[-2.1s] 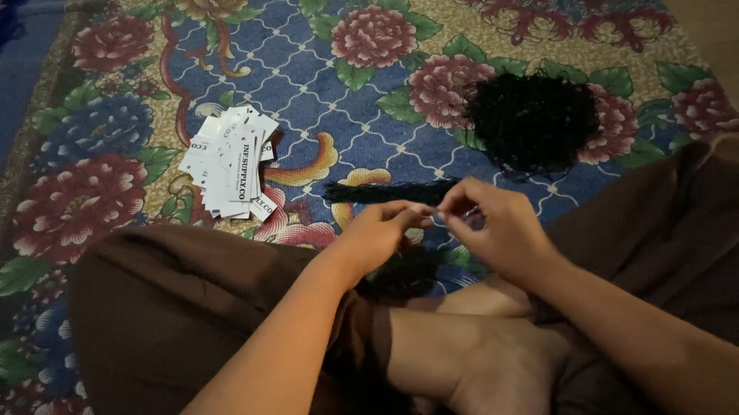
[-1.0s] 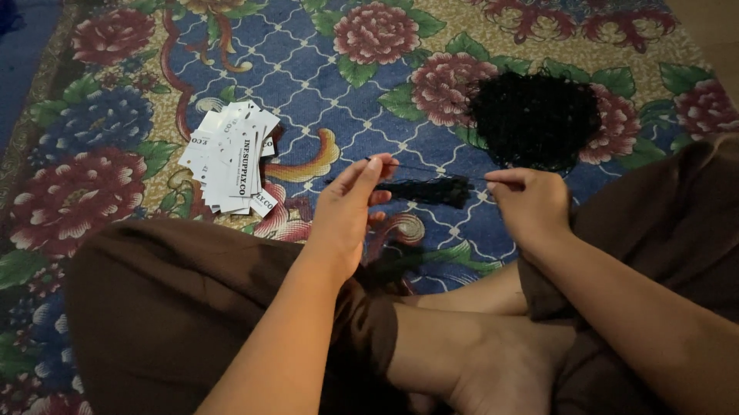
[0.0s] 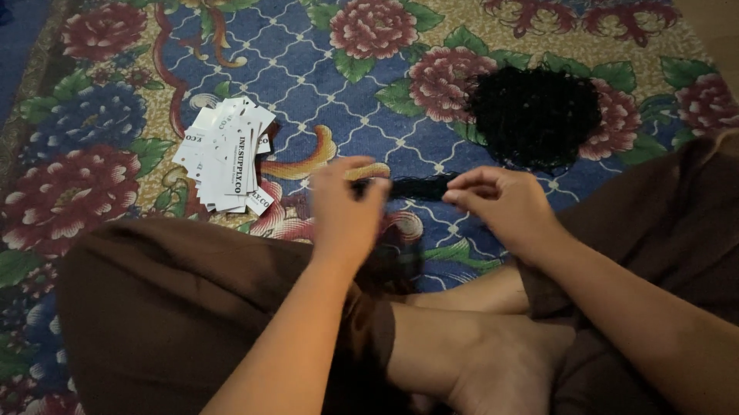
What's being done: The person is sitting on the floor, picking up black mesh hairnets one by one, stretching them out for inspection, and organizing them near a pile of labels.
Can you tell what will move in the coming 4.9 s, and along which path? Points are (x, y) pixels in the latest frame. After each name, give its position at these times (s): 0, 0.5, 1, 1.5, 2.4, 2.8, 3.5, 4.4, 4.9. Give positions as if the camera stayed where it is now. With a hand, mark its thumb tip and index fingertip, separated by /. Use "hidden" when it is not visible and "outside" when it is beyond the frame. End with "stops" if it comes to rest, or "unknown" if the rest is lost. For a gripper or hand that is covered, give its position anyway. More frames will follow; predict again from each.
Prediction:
thin black hairnet: (433, 201) (431, 207) (407, 178) (394, 182) hidden hidden hidden hidden hidden
thin black hairnet: hidden hidden hidden hidden hidden hidden (449, 175) (435, 195) (437, 200)
left hand: (383, 185)/(372, 166) (424, 210)/(426, 213) (349, 183)/(351, 190) (322, 189)/(319, 193) (321, 185)/(313, 192) (315, 190)/(311, 195) (420, 191)/(419, 188) (429, 199)/(427, 189) (427, 207)/(430, 197)
right hand: (452, 199)/(451, 184) (444, 211)/(445, 200) (466, 185)/(471, 177) (462, 184)/(462, 179) (482, 177)/(496, 172) (501, 188)/(508, 179) (470, 173)/(470, 164) (446, 201)/(444, 191) (448, 201)/(449, 191)

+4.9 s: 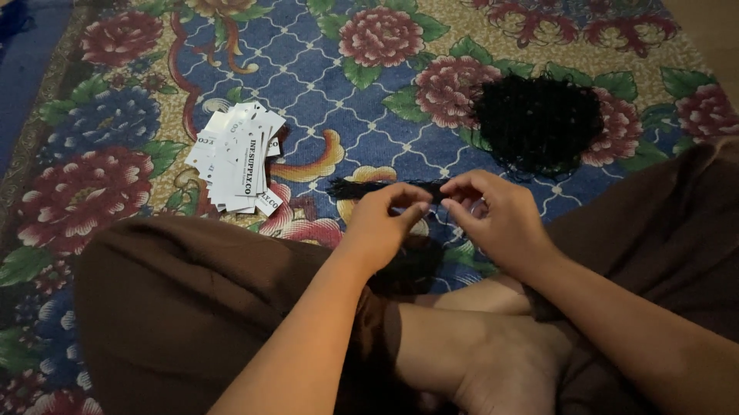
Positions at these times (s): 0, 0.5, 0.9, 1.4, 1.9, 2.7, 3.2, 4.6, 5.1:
thin black hairnet: (436, 201) (437, 209) (424, 180) (424, 171) (392, 194) (432, 210) (428, 181) (401, 177) hidden
left hand: (426, 207)/(429, 198) (430, 217)/(433, 213) (393, 185)/(394, 185) (362, 174)/(364, 175) (327, 161)/(312, 169) (428, 216)/(428, 197) (383, 206)/(390, 185) (338, 179)/(323, 173) (358, 177)/(345, 172)
right hand: (447, 202)/(448, 192) (442, 211)/(446, 190) (465, 192)/(459, 186) (493, 181)/(480, 169) (446, 227)/(439, 219) (444, 215)/(445, 211) (474, 185)/(477, 185) (467, 167)/(478, 180) (507, 178)/(505, 177)

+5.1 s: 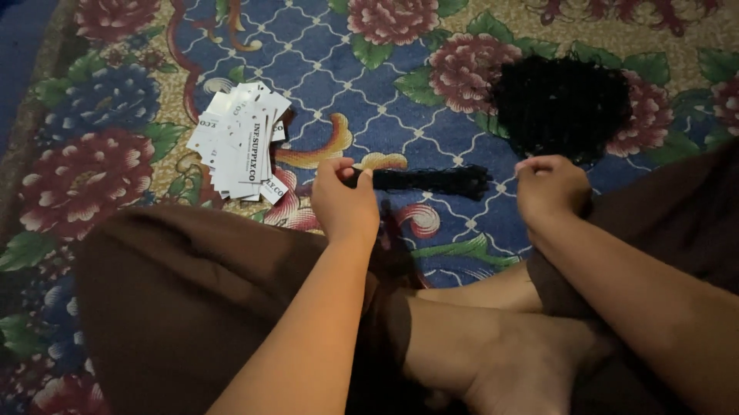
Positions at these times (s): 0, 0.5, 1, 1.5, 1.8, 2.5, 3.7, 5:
thin black hairnet: hidden hidden hidden hidden (513, 168) (450, 195) (429, 176) (415, 188)
left hand: (366, 172)/(353, 167) (401, 175)/(396, 173) (447, 209)/(448, 208) (439, 213)/(441, 209) (436, 213)/(441, 210) (447, 212)/(450, 194) (366, 180)/(366, 185) (344, 190)/(341, 193)
right hand: (524, 173)/(522, 172) (527, 152)/(529, 153) (481, 180)/(481, 173) (506, 186)/(501, 173) (512, 174)/(515, 174) (448, 192)/(456, 190) (492, 184)/(493, 179) (483, 188)/(489, 175)

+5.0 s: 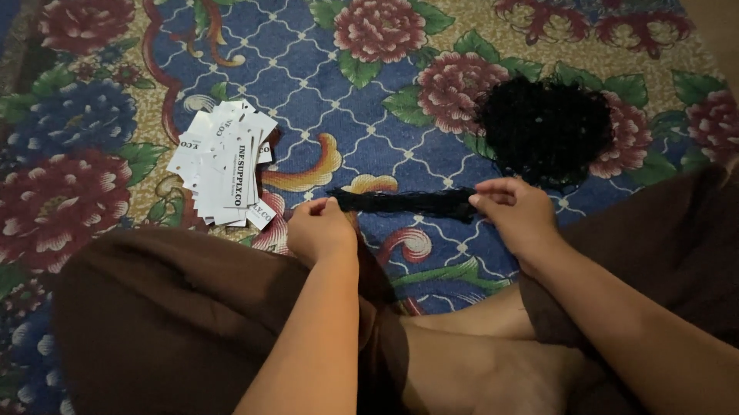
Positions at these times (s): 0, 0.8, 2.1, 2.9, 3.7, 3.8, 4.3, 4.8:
left hand: (331, 201)/(328, 204) (324, 204)/(325, 207) (333, 202)/(331, 206) (326, 201)/(324, 205) (405, 204)/(400, 194) (408, 207)/(405, 196) (430, 205)/(424, 204) (349, 184)/(348, 187)
right hand: (472, 200)/(478, 187) (504, 195)/(506, 188) (447, 192)/(452, 185) (461, 197)/(460, 197) (439, 206)/(442, 186) (442, 200)/(442, 189) (440, 192)/(447, 192) (469, 188)/(464, 185)

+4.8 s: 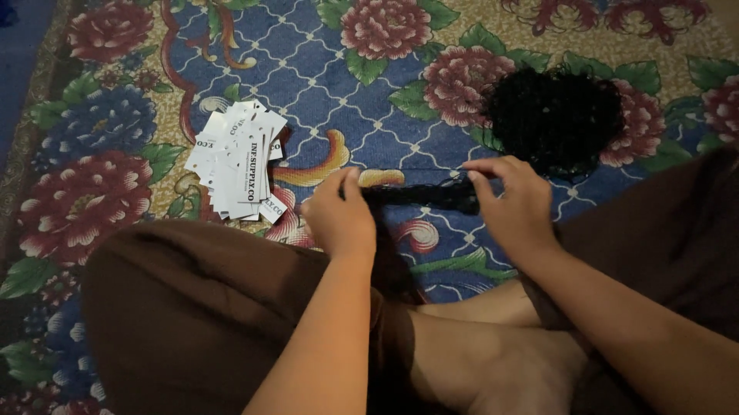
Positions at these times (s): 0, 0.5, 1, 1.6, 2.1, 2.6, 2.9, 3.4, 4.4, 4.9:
thin black hairnet: hidden hidden hidden (509, 172) (445, 198) (431, 188) (420, 199) (389, 217) (445, 195) (443, 185)
left hand: (355, 174)/(355, 177) (341, 190)/(337, 189) (336, 194)/(321, 191) (362, 184)/(361, 174) (443, 210)/(448, 202) (406, 179)/(412, 173) (407, 170)/(396, 161) (325, 158)/(318, 156) (438, 197)/(441, 202) (414, 198)/(417, 203)
right hand: (472, 174)/(467, 172) (465, 196)/(464, 187) (465, 182)/(476, 177) (512, 172)/(514, 177) (445, 199)/(452, 198) (455, 194)/(459, 194) (438, 218)/(443, 213) (432, 249)/(434, 249) (454, 193)/(449, 197) (474, 169)/(471, 174)

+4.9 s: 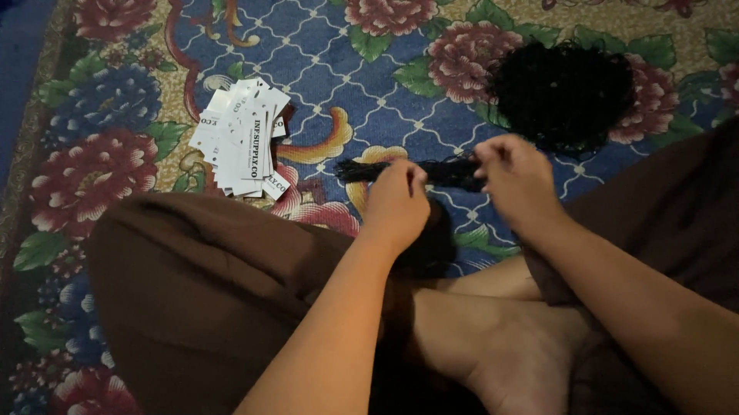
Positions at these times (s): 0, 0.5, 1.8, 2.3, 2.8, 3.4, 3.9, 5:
thin black hairnet: (448, 166) (417, 164) hidden hidden hidden hidden hidden hidden
thin black hairnet: hidden hidden hidden hidden hidden hidden (567, 109) (493, 148)
left hand: (418, 177)/(422, 183) (356, 181)/(335, 179) (328, 157)/(320, 168) (329, 164)/(320, 172) (328, 167)/(318, 175) (330, 174)/(318, 178) (334, 175)/(323, 178) (380, 158)/(386, 156)
right hand: (481, 150)/(478, 155) (506, 141)/(501, 151) (547, 140)/(548, 134) (538, 139)/(544, 129) (565, 128)/(564, 120) (535, 145)/(546, 138) (575, 117)/(573, 111) (498, 138)/(501, 139)

